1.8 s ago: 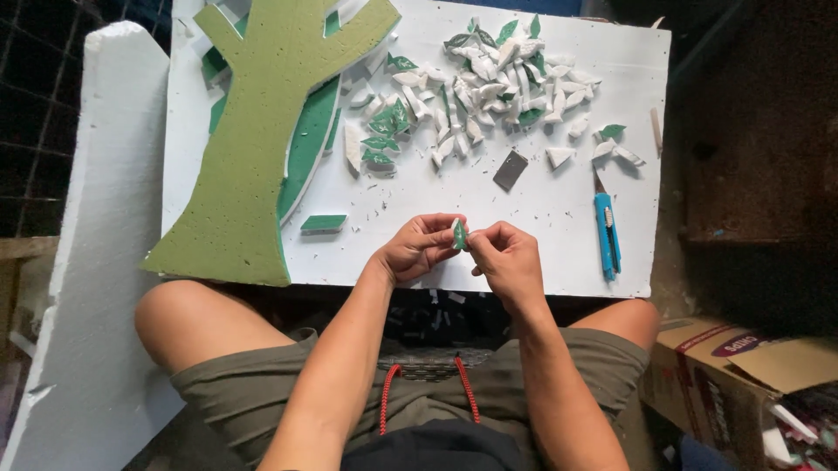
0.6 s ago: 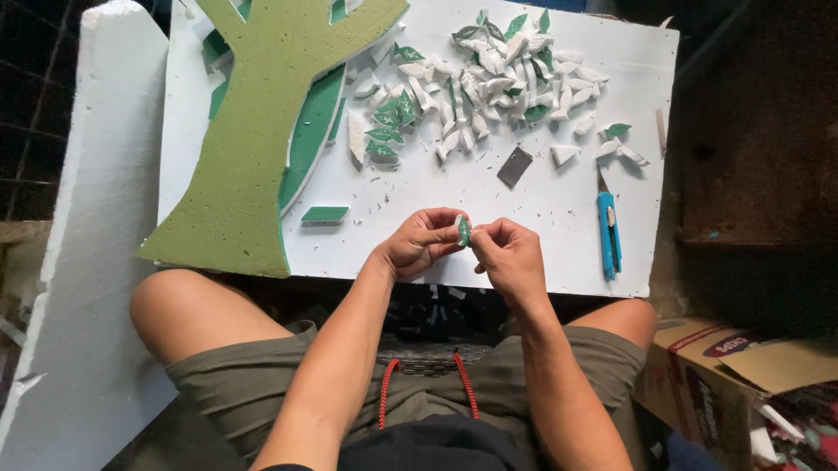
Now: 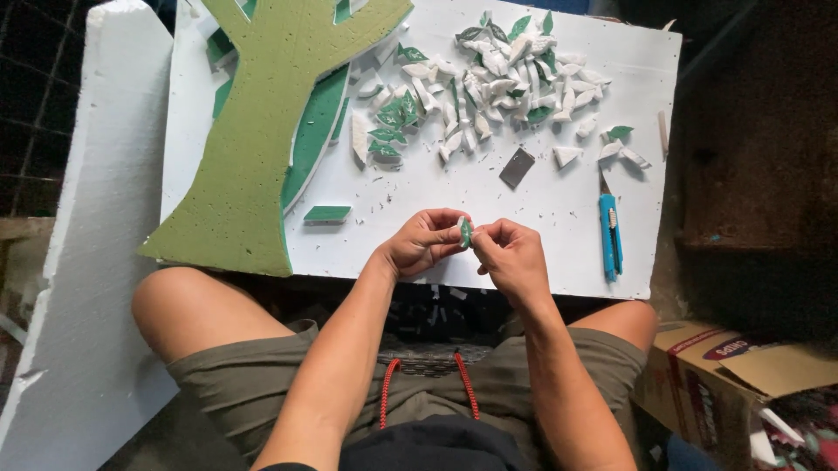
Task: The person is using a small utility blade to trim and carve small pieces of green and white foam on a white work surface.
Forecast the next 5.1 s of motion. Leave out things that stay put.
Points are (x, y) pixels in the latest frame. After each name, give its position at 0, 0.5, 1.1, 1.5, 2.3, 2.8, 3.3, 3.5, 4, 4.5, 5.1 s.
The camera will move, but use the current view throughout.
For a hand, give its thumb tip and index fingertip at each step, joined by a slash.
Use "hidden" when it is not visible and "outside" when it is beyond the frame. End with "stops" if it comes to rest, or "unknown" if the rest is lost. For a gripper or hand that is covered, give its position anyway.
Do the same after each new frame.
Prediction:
right hand: (472, 237)/(472, 242) (474, 238)/(473, 244) (477, 234)/(476, 242) (473, 236)/(473, 243) (489, 230)/(487, 237) (487, 223)/(484, 227) (480, 226)/(479, 234) (474, 228)/(476, 237) stops

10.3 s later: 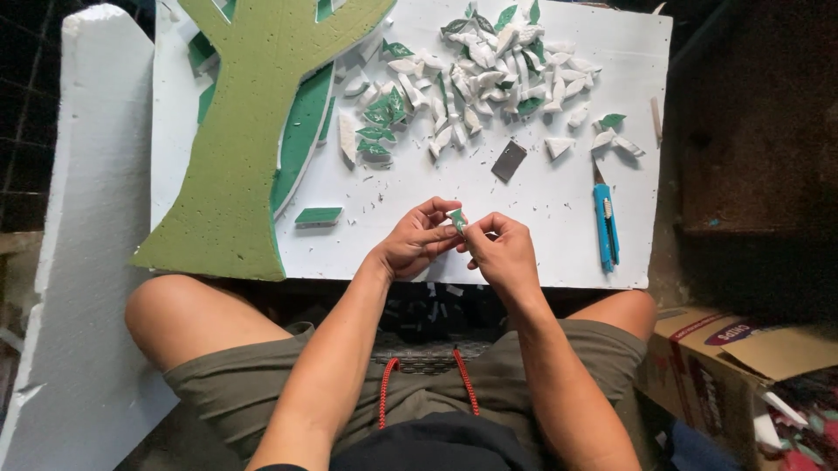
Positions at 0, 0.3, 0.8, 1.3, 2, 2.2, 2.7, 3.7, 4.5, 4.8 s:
wooden-handled carving tool: hidden hidden hidden hidden (492, 279) (503, 264) (510, 263) (515, 259) stops
left hand: (454, 230)/(458, 207) (454, 229)/(458, 207) (455, 228)/(460, 207) (455, 228)/(458, 207) (452, 221)/(464, 200) (447, 218)/(460, 194) (449, 221)/(463, 199) (445, 220)/(457, 197) (448, 226)/(459, 192) (452, 209)/(455, 190)
right hand: (465, 230)/(464, 238) (465, 232)/(466, 241) (464, 233)/(465, 242) (468, 230)/(467, 239) (479, 213)/(476, 224) (503, 206)/(503, 213) (503, 205)/(503, 209) stops

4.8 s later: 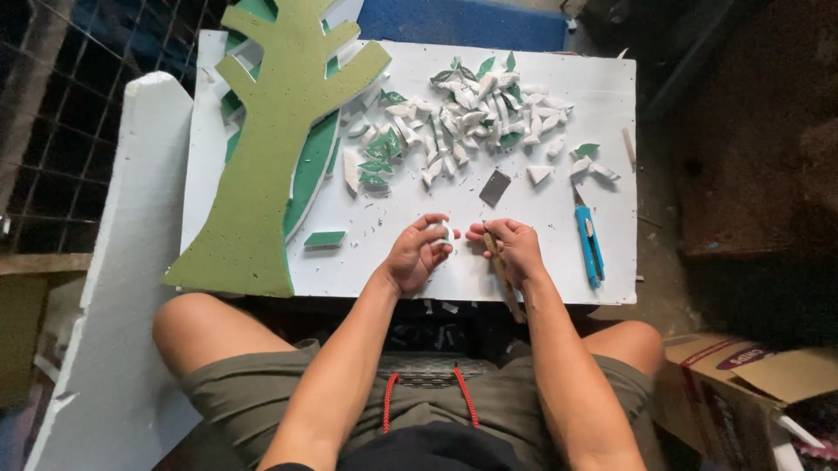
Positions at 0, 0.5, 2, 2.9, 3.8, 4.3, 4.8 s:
carved green and white foam leaf: (445, 234) (401, 157) hidden hidden hidden hidden hidden
veined green foam leaf: hidden hidden hidden (425, 105) (414, 107) (396, 111) (396, 111)
left hand: (441, 231)/(444, 215) (405, 163)/(405, 149) (416, 125)/(406, 105) (419, 93)/(425, 109) (407, 105)/(418, 95) (391, 147)/(398, 126) (401, 173)/(402, 151)

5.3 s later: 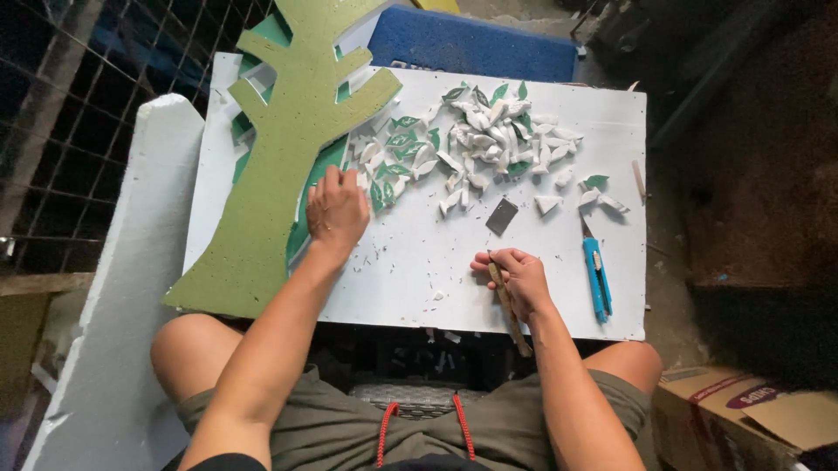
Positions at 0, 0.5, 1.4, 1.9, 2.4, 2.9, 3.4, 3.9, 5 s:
thin white foam scrap: hidden hidden hidden hidden (442, 178) (408, 355) hidden hidden hidden
left hand: (358, 190)/(353, 184) (360, 178)/(361, 182) (458, 174)/(457, 157) (439, 162)/(442, 148) (435, 175)/(441, 162) (422, 296)/(426, 283) (440, 187)/(437, 175) (427, 182)/(430, 167) (443, 201)/(443, 198)

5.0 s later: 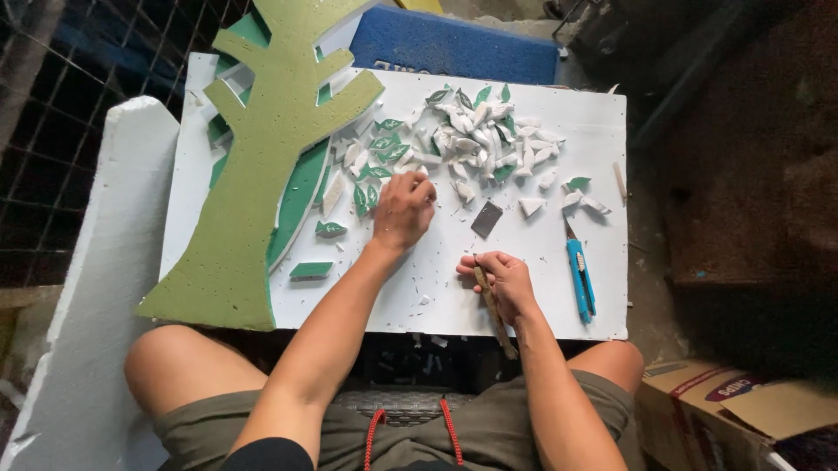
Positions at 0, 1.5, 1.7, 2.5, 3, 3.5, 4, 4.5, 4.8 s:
wooden-handled carving tool: (494, 311) (494, 312) (495, 312) (495, 311) (494, 310) (494, 311) (496, 310) (495, 278) (482, 279)
small green foam leaf: hidden hidden hidden hidden hidden hidden (457, 180) (444, 220) (446, 226)
left hand: (428, 204)/(427, 201) (437, 173)/(440, 149) (410, 172)/(414, 165) (436, 145)/(422, 119) (444, 125)/(447, 122) (464, 148)/(465, 123) (456, 183)/(455, 174) (445, 231)/(441, 216) (441, 231)/(445, 214)
right hand: (481, 257)/(479, 262) (481, 258)/(480, 262) (481, 257)/(480, 261) (479, 257)/(479, 262) (479, 256)/(479, 261) (479, 257)/(477, 260) (481, 255)/(480, 259) (480, 222)/(480, 225) (465, 224)/(468, 229)

